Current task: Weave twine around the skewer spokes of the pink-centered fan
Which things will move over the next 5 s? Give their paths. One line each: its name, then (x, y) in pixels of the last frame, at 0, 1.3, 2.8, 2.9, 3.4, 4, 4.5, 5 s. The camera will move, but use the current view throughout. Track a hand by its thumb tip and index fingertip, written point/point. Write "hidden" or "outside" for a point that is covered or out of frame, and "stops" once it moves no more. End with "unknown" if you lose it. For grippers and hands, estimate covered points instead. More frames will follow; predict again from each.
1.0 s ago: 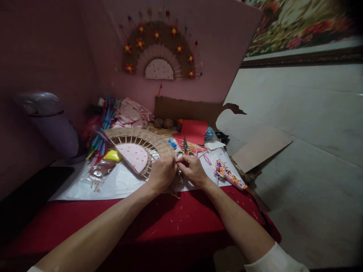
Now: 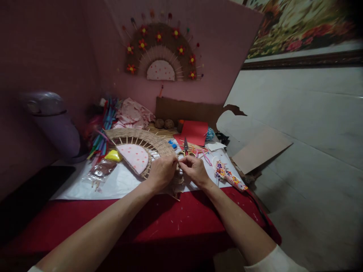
pink-centered woven fan: (147, 153) (145, 154) (146, 157) (146, 157) (146, 157) (146, 157) (146, 157) (153, 143)
bundle of jute twine: (179, 178) (179, 183) (178, 187) (178, 187) (179, 188) (180, 189) (179, 188) (183, 190)
left hand: (175, 161)/(175, 163) (164, 157)/(165, 159) (168, 152)/(168, 158) (172, 152)/(172, 156) (174, 161)/(175, 165) outside (128, 175)/(122, 168) (152, 152)/(153, 150)
right hand: (180, 163)/(178, 165) (180, 166)/(178, 168) (180, 164)/(179, 166) (180, 164)/(179, 165) (180, 164)/(179, 165) (184, 167)/(179, 165) (179, 170)/(177, 170) (184, 164)/(183, 162)

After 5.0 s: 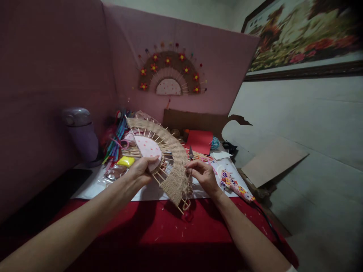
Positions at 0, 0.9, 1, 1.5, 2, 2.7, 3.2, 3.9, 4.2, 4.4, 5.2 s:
pink-centered woven fan: (161, 150) (131, 74) (128, 67) (126, 61) (128, 74) (149, 108) (155, 131) (156, 143) (154, 141) (154, 140) (156, 145)
bundle of jute twine: (188, 196) (194, 176) (197, 177) (263, 194) (317, 173) (174, 199) (176, 196) (177, 196) (177, 196) (177, 196) (178, 205)
left hand: (160, 158)/(160, 156) (136, 96)/(141, 91) (133, 90)/(137, 85) (131, 86)/(131, 78) (133, 96)/(136, 89) (138, 126)/(141, 116) (146, 144)/(148, 136) (146, 153)/(149, 146) (144, 151)/(148, 144) (145, 151)/(148, 144) (147, 153)/(150, 148)
right hand: (188, 170)/(188, 169) (190, 168)/(193, 168) (193, 170)/(195, 170) (267, 196)/(270, 198) (314, 166)/(313, 173) (219, 113)/(187, 116) (196, 143)/(194, 148) (196, 157)/(192, 153) (199, 161)/(194, 156) (196, 164)/(192, 158) (193, 167)/(189, 161)

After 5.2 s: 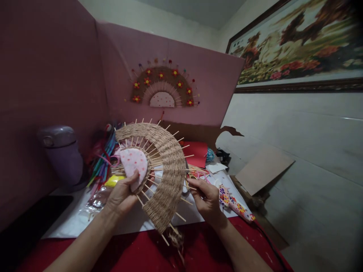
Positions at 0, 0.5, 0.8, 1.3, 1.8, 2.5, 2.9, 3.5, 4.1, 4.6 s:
pink-centered woven fan: (151, 162) (146, 161) (144, 160) (145, 154) (145, 155) (152, 150) (156, 149) (148, 150) stops
bundle of jute twine: (176, 240) (179, 227) (178, 222) (179, 218) (180, 216) (184, 215) (184, 224) (187, 227) stops
left hand: (140, 173)/(144, 167) (136, 171)/(140, 163) (135, 170)/(138, 163) (138, 170)/(141, 162) (138, 170)/(140, 162) (144, 160)/(148, 154) (147, 157)/(151, 151) (140, 162)/(142, 160) (140, 163)/(143, 160) (139, 163)/(143, 157)
right hand: (192, 189)/(187, 183) (189, 184)/(185, 181) (189, 187)/(185, 184) (189, 190)/(185, 185) (188, 192)/(182, 185) (194, 183)/(190, 183) (196, 183)/(194, 183) (187, 186)/(185, 187) stops

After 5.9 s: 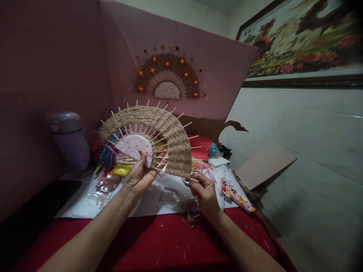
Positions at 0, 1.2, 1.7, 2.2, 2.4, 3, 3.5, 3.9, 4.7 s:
pink-centered woven fan: (151, 139) (151, 141) (156, 145) (156, 146) (155, 146) (160, 149) (164, 153) (165, 154) (166, 157)
bundle of jute twine: (190, 212) (196, 206) (195, 203) (196, 205) (198, 204) (201, 194) (202, 185) (203, 175) (204, 175)
left hand: (142, 151)/(152, 146) (142, 150)/(150, 146) (148, 152)/(155, 149) (149, 153)/(157, 151) (149, 153)/(157, 152) (151, 154)/(160, 155) (154, 156)/(166, 157) (154, 155)/(165, 158) (154, 157)/(162, 158)
right hand: (191, 180)/(188, 183) (197, 176)/(196, 178) (193, 177)/(191, 179) (199, 173)/(197, 172) (201, 173)/(201, 174) (200, 172)/(198, 174) (199, 170)/(196, 170) (206, 169)/(205, 169) (208, 166)/(207, 168)

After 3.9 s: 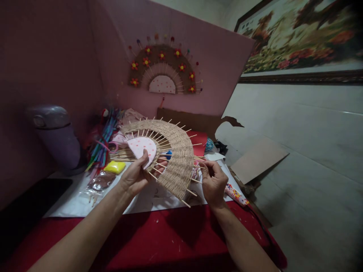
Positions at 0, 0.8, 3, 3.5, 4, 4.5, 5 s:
pink-centered woven fan: (159, 150) (161, 153) (116, 135) (171, 179) (173, 185) (173, 186) (169, 186)
right hand: (201, 164)/(200, 165) (203, 162)/(202, 164) (168, 162)/(167, 162) (185, 152)/(187, 158) (192, 155)/(190, 161) (191, 156)/(191, 162) (190, 157)/(190, 163)

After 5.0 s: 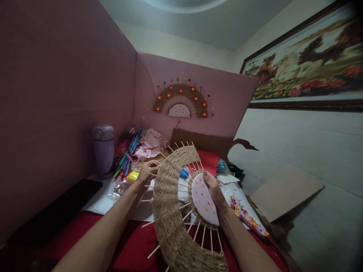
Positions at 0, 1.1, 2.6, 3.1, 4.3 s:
left hand: (165, 168)/(161, 167) (159, 161)/(160, 158) (161, 162)/(163, 163) stops

